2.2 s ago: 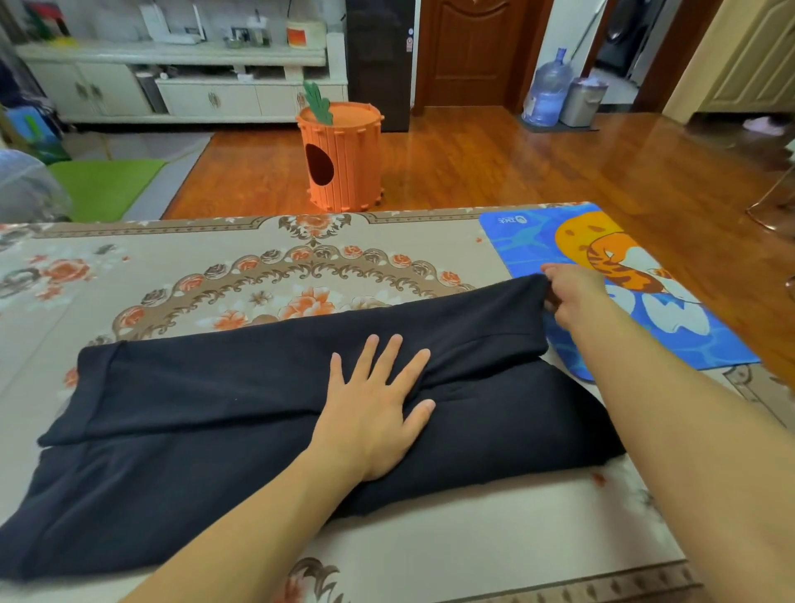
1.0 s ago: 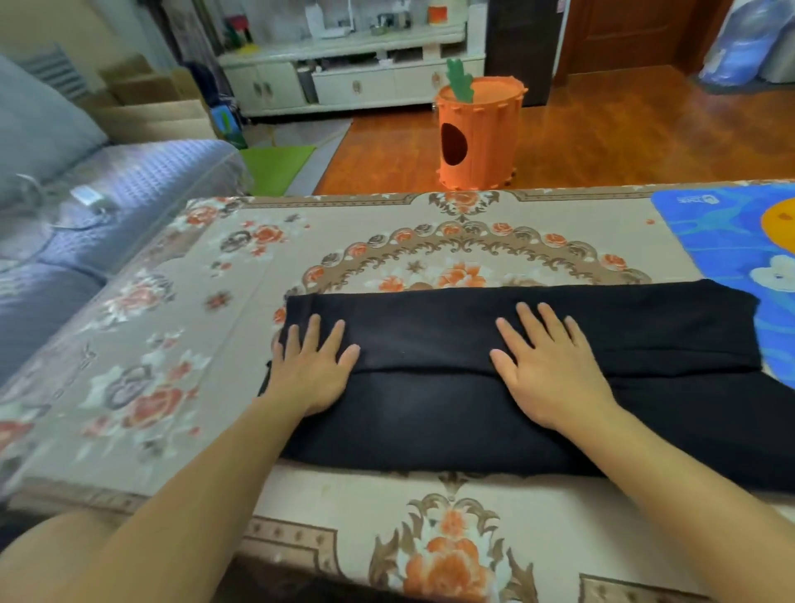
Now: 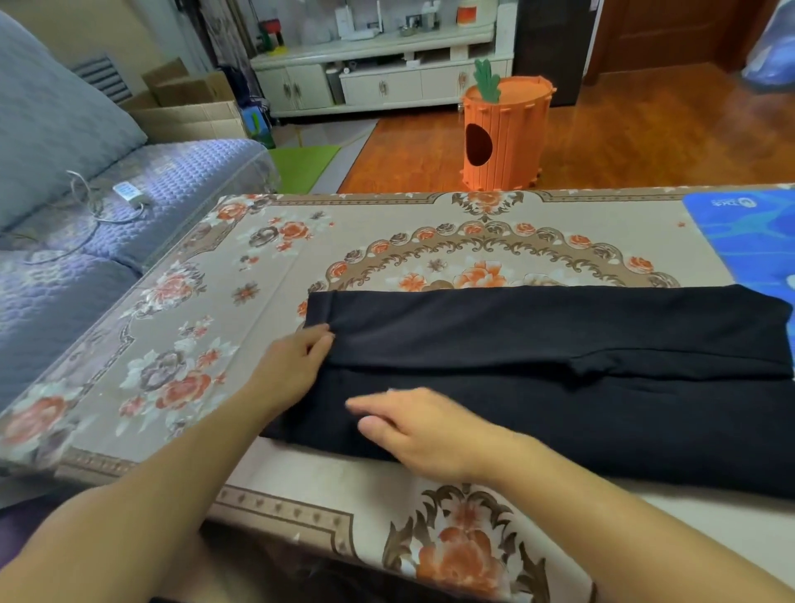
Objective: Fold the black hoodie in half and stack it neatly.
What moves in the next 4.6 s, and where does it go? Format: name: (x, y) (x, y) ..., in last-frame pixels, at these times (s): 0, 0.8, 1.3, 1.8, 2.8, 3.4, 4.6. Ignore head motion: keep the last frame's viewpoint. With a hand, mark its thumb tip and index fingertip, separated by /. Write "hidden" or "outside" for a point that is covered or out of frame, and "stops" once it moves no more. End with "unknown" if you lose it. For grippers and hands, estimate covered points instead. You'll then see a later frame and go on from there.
black hoodie: (540, 379) (536, 384) (424, 385) (542, 399) (541, 390) (539, 384) (554, 381)
left hand: (327, 335)/(331, 327) (334, 340)/(309, 358) (218, 272)/(210, 276) (563, 304)/(544, 303) (412, 362)/(409, 331) (477, 346)/(460, 305) (403, 395)/(439, 393)
right hand: (364, 422)/(348, 404) (538, 375)/(538, 328) (437, 414)/(438, 354) (625, 294)/(600, 311) (606, 340)/(606, 337) (632, 368)/(647, 344) (636, 401)/(654, 353)

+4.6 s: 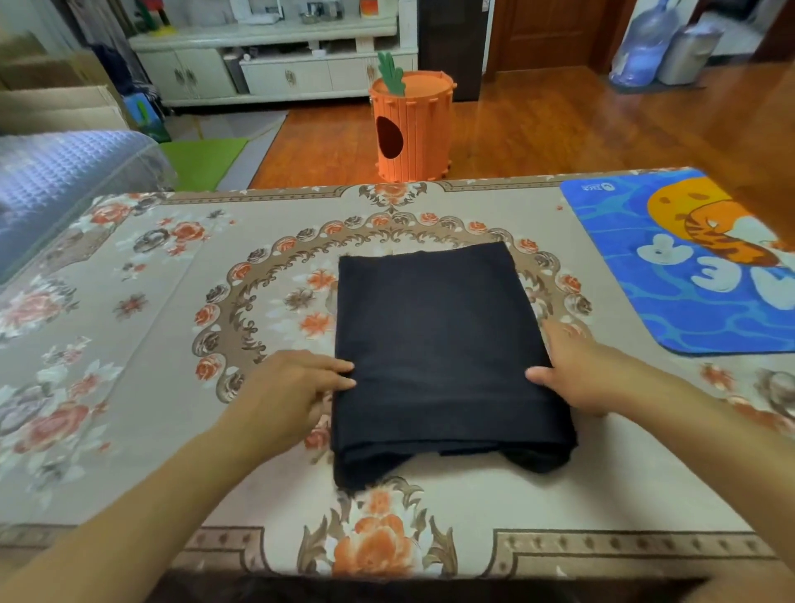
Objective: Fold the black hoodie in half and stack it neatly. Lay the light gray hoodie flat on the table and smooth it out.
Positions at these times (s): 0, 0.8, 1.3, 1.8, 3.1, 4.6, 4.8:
black hoodie: (441, 361) (443, 360) (456, 363) (730, 195) (692, 229) stops
left hand: (313, 393)/(349, 386) (370, 343)/(361, 360) (390, 374)/(395, 353) (632, 216)/(647, 197) (152, 300)/(174, 292) unknown
right hand: (526, 368)/(539, 323) (511, 344)/(526, 322) (524, 342)/(505, 338) outside/(775, 184) (262, 252)/(245, 237) outside outside

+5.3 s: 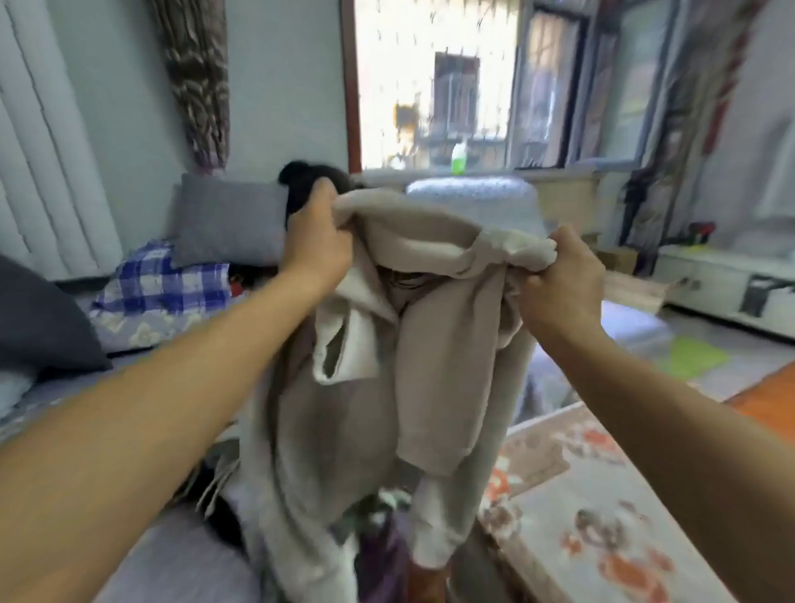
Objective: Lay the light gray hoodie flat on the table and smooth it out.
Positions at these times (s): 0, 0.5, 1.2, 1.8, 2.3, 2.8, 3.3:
light gray hoodie with black logo: (391, 361) hidden outside outside outside outside outside
left hand: (337, 225)/(335, 214) outside outside (734, 589)/(774, 574) outside outside outside

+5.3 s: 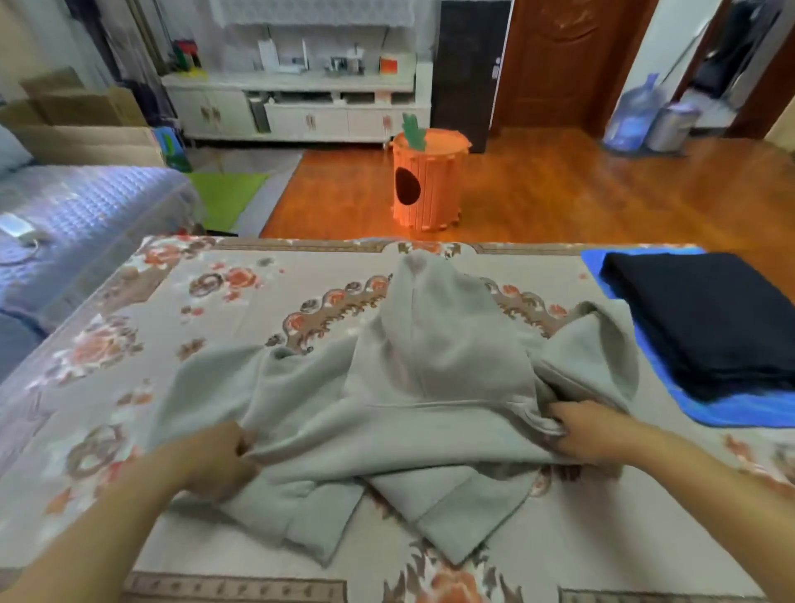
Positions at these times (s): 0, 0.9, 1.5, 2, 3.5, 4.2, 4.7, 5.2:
light gray hoodie with black logo: (416, 416) (384, 409) (307, 449) (323, 455) (399, 369) (399, 369) (398, 372) (412, 392)
left hand: (261, 468)/(242, 467) (170, 410)/(186, 413) (137, 474)/(148, 472) (144, 473)/(162, 451) (266, 387)/(257, 385) (270, 392)/(263, 384) (271, 389)/(261, 399) (270, 382)/(286, 386)
right hand: (540, 438)/(550, 432) (449, 287)/(438, 282) (337, 437)/(329, 436) (304, 375)/(322, 350) (455, 277)/(452, 271) (437, 300)/(447, 300) (448, 255)/(447, 259) (486, 353)/(521, 388)

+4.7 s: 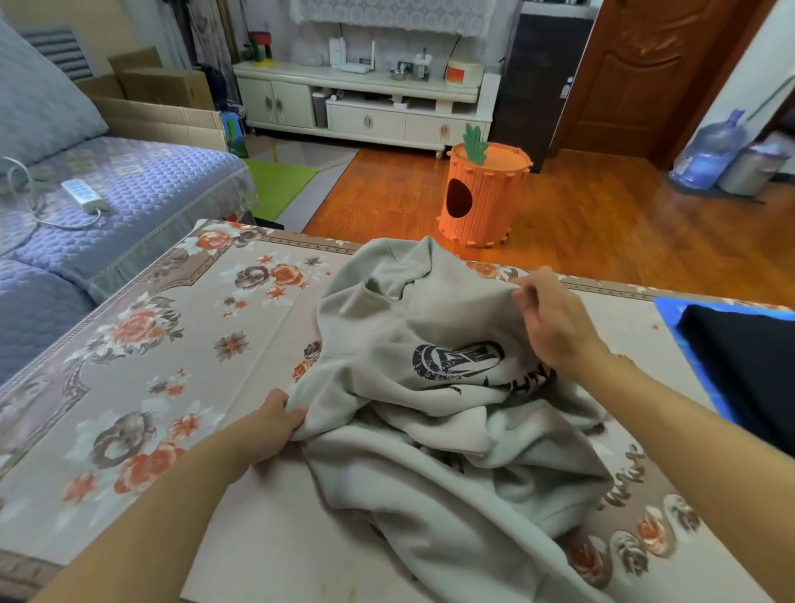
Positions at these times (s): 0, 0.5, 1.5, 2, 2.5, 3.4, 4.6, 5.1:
light gray hoodie with black logo: (447, 410) (460, 436) (493, 192) (432, 417) (431, 416) (445, 388) (472, 445) (487, 475)
left hand: (306, 404)/(294, 411) (307, 397)/(322, 403) outside (356, 443)/(344, 401) (343, 419)/(337, 396) (513, 518)/(499, 472) (323, 520)/(271, 521) (296, 422)/(284, 418)
right hand: (522, 290)/(519, 294) (554, 409)/(589, 456) outside (638, 456)/(682, 449) (625, 429)/(648, 411) outside/(772, 448) (692, 519)/(743, 534) (788, 564)/outside

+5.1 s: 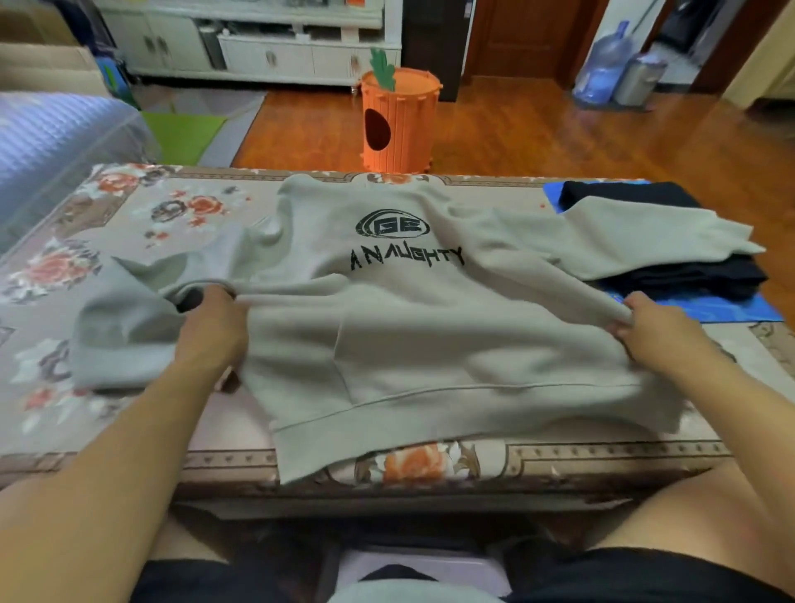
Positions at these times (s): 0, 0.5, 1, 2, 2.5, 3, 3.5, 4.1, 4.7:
light gray hoodie with black logo: (404, 317) (393, 316) (392, 335) (293, 284) (285, 268) (271, 246) (343, 277) (361, 282) (360, 283)
left hand: (236, 305)/(224, 308) (241, 373)/(247, 333) (190, 329)/(174, 309) outside (12, 294)/(15, 283) outside (256, 246)/(253, 241) (281, 231)/(266, 206) (276, 234)/(260, 202)
right hand: (614, 332)/(635, 319) (460, 441)/(443, 380) (365, 305)/(357, 289) (188, 285)/(193, 258) (257, 225)/(249, 212) (259, 163)/(254, 159) (402, 175)/(395, 168) (371, 191)/(383, 196) (408, 229)/(402, 215)

